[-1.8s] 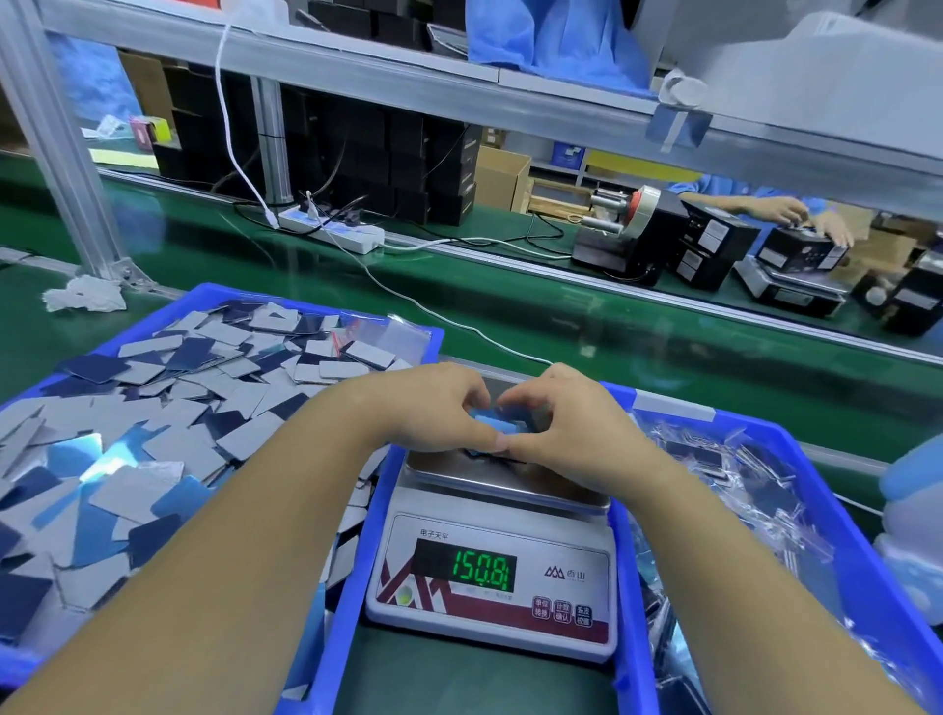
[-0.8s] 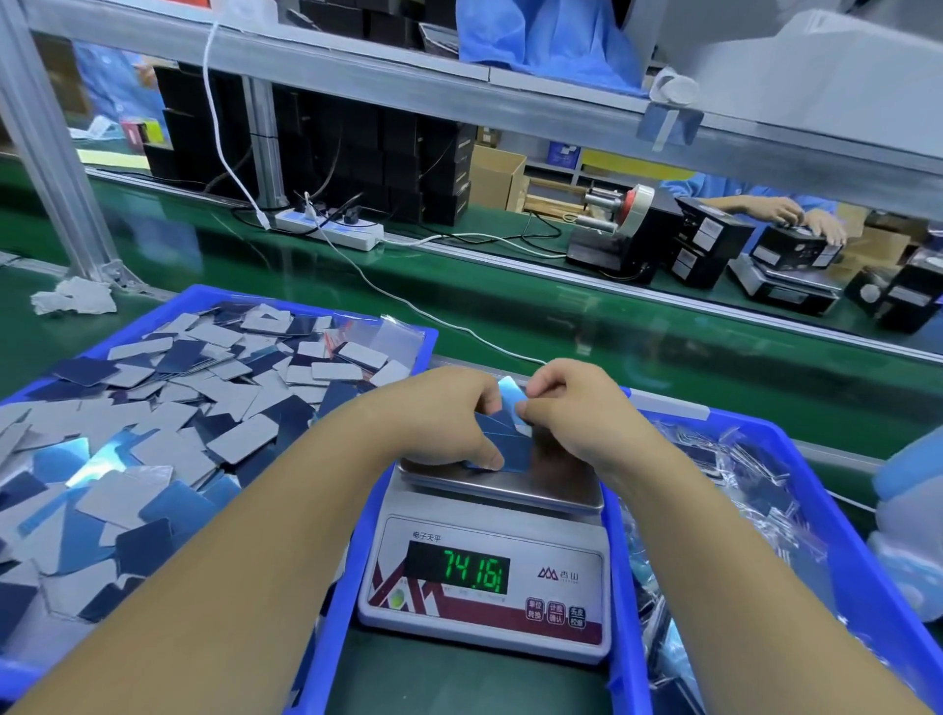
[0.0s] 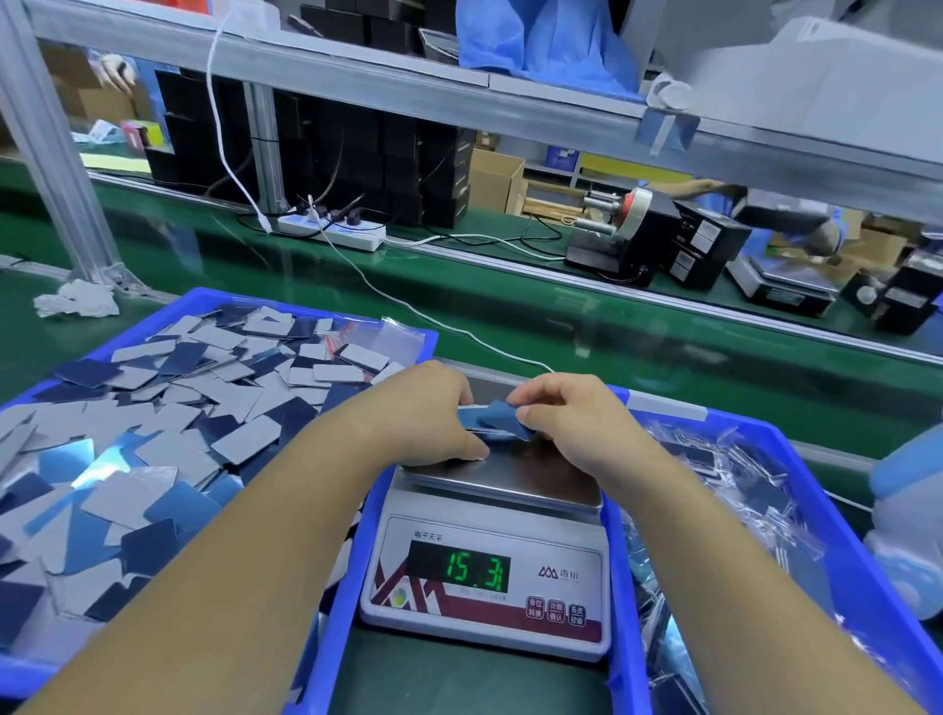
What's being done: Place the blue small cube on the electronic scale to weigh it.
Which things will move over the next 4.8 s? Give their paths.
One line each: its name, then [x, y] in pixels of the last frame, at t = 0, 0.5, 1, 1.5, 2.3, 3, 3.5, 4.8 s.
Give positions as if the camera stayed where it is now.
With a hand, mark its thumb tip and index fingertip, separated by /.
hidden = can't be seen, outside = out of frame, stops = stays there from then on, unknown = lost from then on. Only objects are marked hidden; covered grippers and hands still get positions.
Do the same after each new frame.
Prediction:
stack of small blue plates: [495, 422] [489, 425] [488, 428] [504, 412] [523, 422] [495, 424] stops
left hand: [485, 445]/[467, 421] [469, 433]/[464, 419] [468, 454]/[465, 421] [479, 419]/[520, 384] [491, 415]/[518, 367] [414, 371]/[408, 357] [375, 394]/[391, 405] [384, 382]/[395, 382]
right hand: [518, 408]/[508, 406] [519, 434]/[499, 423] [507, 437]/[499, 409] [515, 432]/[503, 394] [498, 434]/[491, 409] [510, 435]/[492, 426] stops

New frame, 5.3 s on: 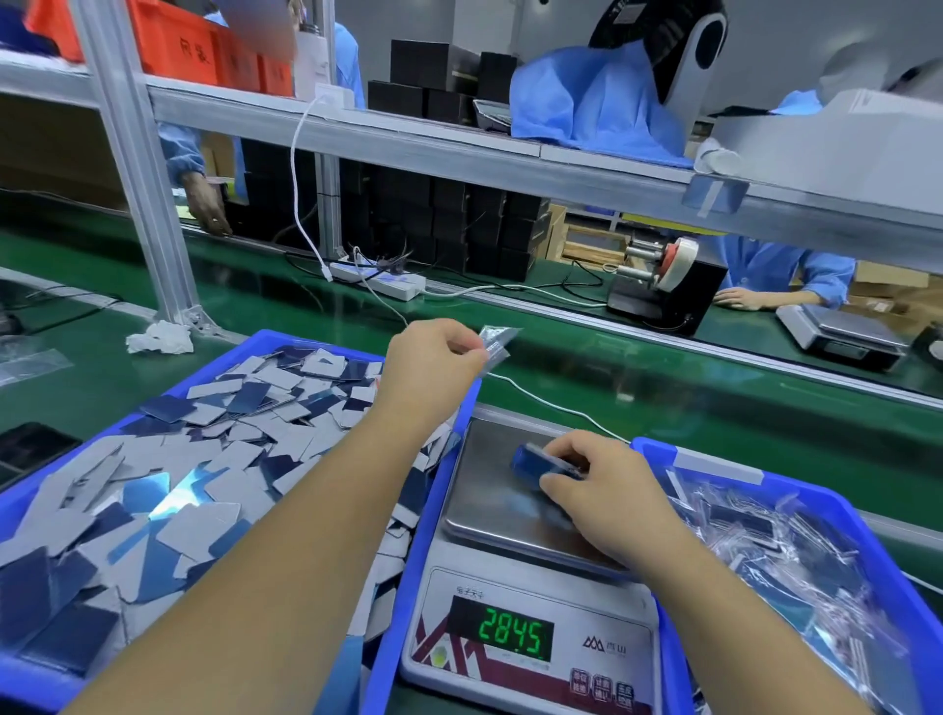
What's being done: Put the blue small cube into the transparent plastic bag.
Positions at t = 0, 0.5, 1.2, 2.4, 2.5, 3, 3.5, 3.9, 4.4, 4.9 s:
stack of small blue plates: [544, 464] [586, 413] [589, 411] [579, 417] [578, 416] [550, 429] [561, 421] [554, 422] [526, 400] [550, 423]
small transparent plastic bag: [494, 345] [564, 380] [560, 410] [510, 376] [499, 366] [494, 360] [508, 370] [531, 392] [530, 390] [555, 414]
left hand: [475, 353]/[485, 354] [535, 394]/[534, 380] [572, 463]/[566, 451] [549, 411]/[512, 425] [541, 393]/[507, 414] [546, 377]/[546, 394] [548, 397]/[560, 399] [559, 432]/[563, 428] [572, 433]/[572, 433] [561, 421]/[565, 402]
right hand: [550, 477]/[542, 473] [578, 426]/[580, 416] [582, 426]/[585, 409] [575, 432]/[577, 418] [573, 433]/[578, 419] [550, 447]/[556, 431] [557, 436]/[563, 423] [554, 442]/[578, 419] [559, 433]/[562, 429] [585, 414]/[587, 420]

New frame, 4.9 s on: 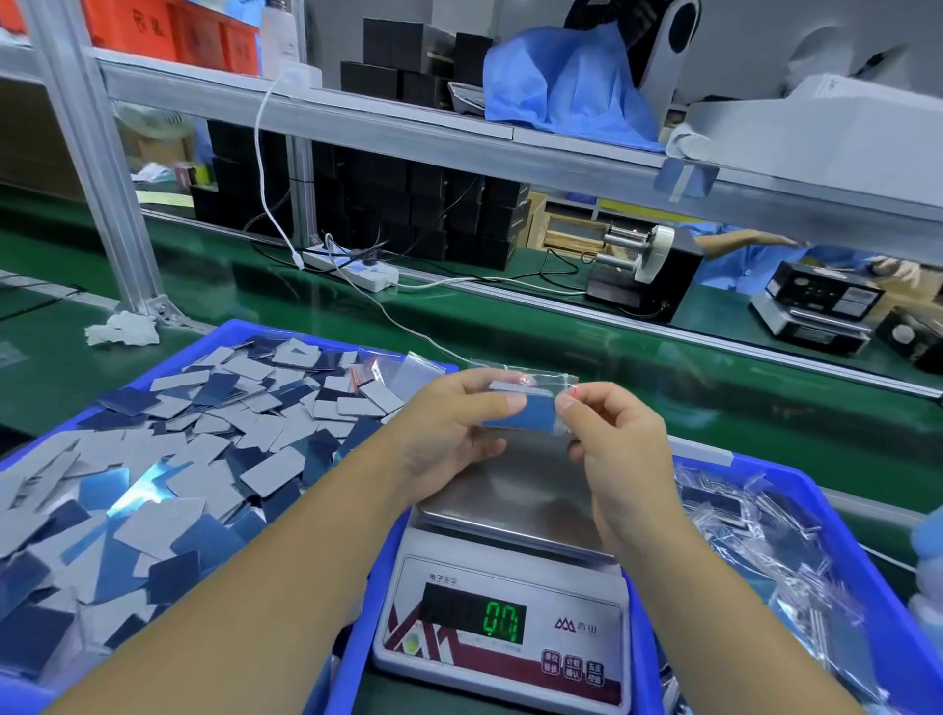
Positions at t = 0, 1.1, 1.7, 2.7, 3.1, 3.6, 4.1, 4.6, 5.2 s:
stack of small blue plates: [522, 408] [541, 447] [530, 451] [531, 459] [529, 463] [527, 457] [531, 456] [533, 465] [533, 465]
small transparent plastic bag: [523, 398] [540, 438] [528, 440] [531, 450] [530, 453] [528, 447] [530, 444] [531, 461] [531, 461]
left hand: [532, 406]/[537, 387] [526, 418]/[528, 416] [515, 408]/[517, 414] [529, 424]/[522, 424] [522, 426]/[523, 427] [520, 416]/[515, 419] [513, 405]/[513, 405] [498, 404]/[505, 412] [486, 381]/[491, 398]
right hand: [557, 399]/[558, 405] [558, 406]/[567, 387] [545, 414]/[554, 388] [535, 421]/[543, 410] [531, 425]/[540, 413] [545, 417]/[561, 396] [552, 418]/[565, 396] [559, 434]/[562, 406] [552, 434]/[544, 416]

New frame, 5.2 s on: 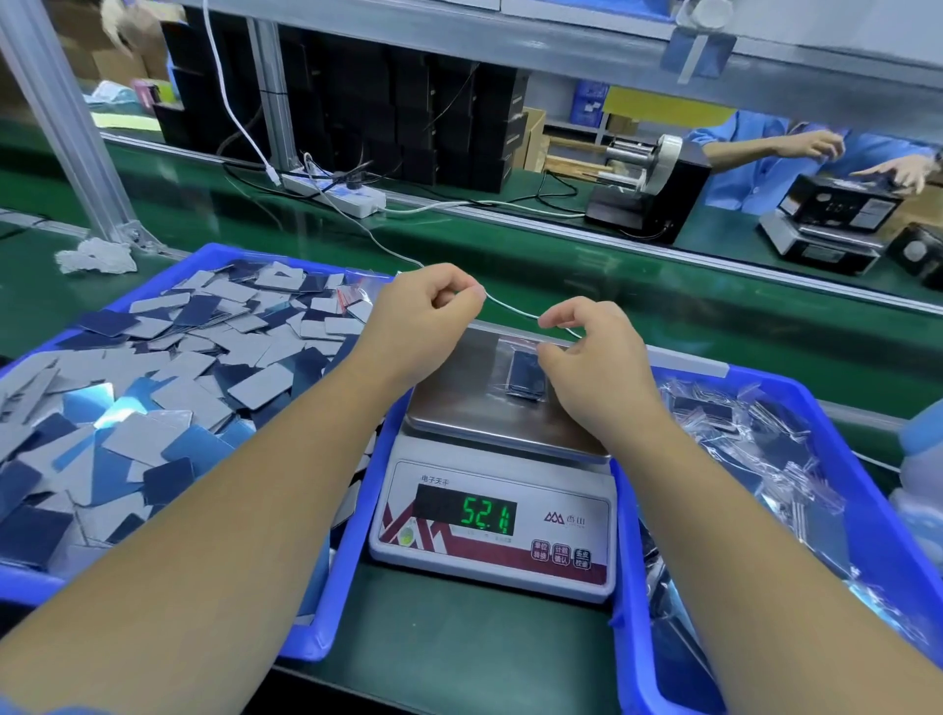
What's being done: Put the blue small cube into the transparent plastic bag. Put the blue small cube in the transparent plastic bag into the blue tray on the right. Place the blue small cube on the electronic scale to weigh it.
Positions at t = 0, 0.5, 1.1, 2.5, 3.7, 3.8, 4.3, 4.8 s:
bunch of blue and grey plates: hidden hidden hidden [341, 361] [339, 375] [307, 360] [416, 319] [499, 376]
single dark blue plate: hidden hidden hidden hidden hidden hidden [436, 321] [518, 382]
left hand: [475, 288]/[481, 305] [475, 292]/[483, 305] [496, 312]/[502, 324] [273, 227]/[283, 254] [265, 245]/[279, 267] [266, 246]/[282, 267] [311, 243]/[328, 262] [490, 306]/[494, 323]
right hand: [544, 342]/[536, 323] [533, 348]/[533, 340] [500, 374]/[531, 363] [351, 347]/[350, 335] [329, 375]/[319, 355] [305, 352]/[303, 335] [423, 307]/[435, 313] [517, 351]/[542, 364]

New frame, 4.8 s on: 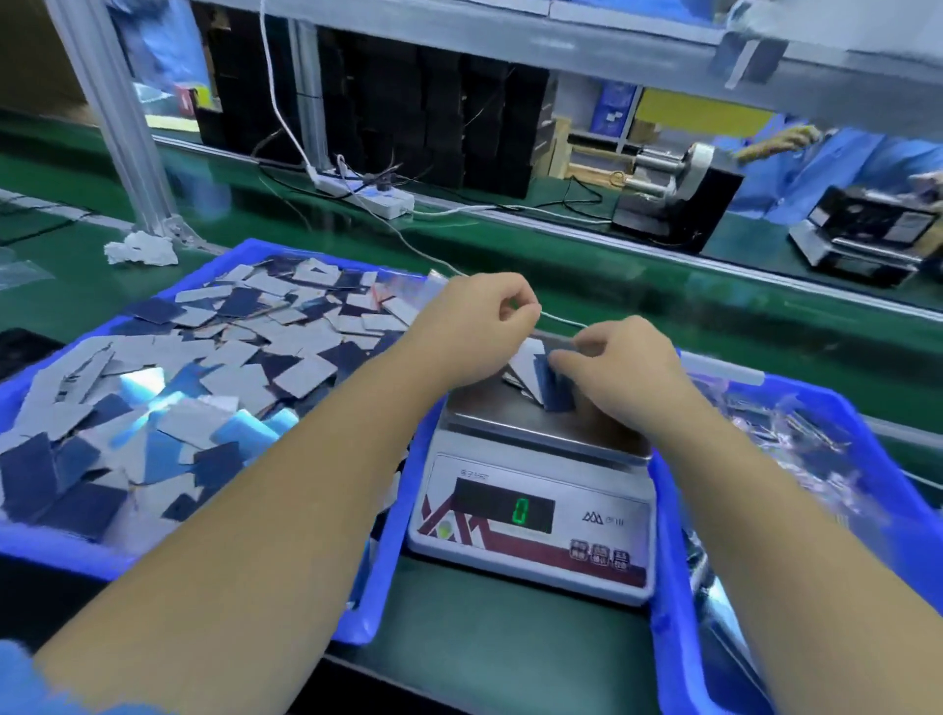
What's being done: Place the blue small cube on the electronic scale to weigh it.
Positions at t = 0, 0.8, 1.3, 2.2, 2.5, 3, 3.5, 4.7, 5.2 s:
single dark blue plate: [554, 382] [554, 382] [557, 383] [568, 392] [568, 381] [459, 321] hidden hidden hidden
left hand: [532, 304]/[534, 321] [468, 323]/[506, 318] [484, 323]/[513, 317] [495, 320]/[513, 323] [505, 321]/[518, 325] [446, 290]/[468, 291] [451, 310]/[456, 306] [530, 397]/[548, 366] [534, 401]/[546, 357]
right hand: [555, 350]/[578, 365] [591, 347]/[585, 352] [528, 369]/[545, 353] [538, 404]/[584, 387] [552, 395]/[585, 387] [528, 361]/[549, 342] [546, 371]/[563, 366] [531, 408]/[560, 385] [535, 406]/[546, 375]

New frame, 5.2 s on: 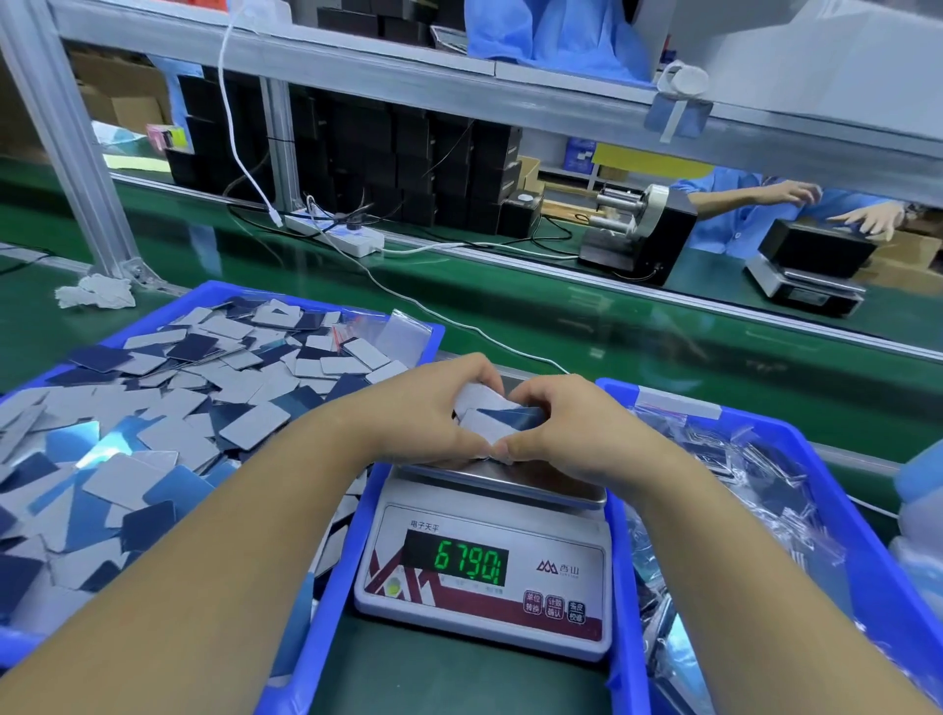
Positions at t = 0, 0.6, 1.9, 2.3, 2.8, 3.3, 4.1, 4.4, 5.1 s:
bunch of blue and grey plates: [495, 416] [497, 399] [503, 387] [497, 397] [494, 380] [493, 390] [499, 394] [495, 399] [502, 396]
left hand: [487, 445]/[499, 401] [491, 406]/[520, 369] [485, 361]/[497, 384] [479, 350]/[491, 373] [484, 378]/[512, 361] [470, 391]/[487, 362] [476, 402]/[474, 374] [488, 406]/[497, 386] [507, 412]/[511, 373]
right hand: [489, 451]/[501, 417] [495, 419]/[488, 403] [508, 397]/[496, 385] [496, 415]/[491, 371] [503, 400]/[495, 379] [515, 402]/[500, 392] [528, 412]/[505, 407] [507, 412]/[487, 403] [502, 418]/[509, 379]

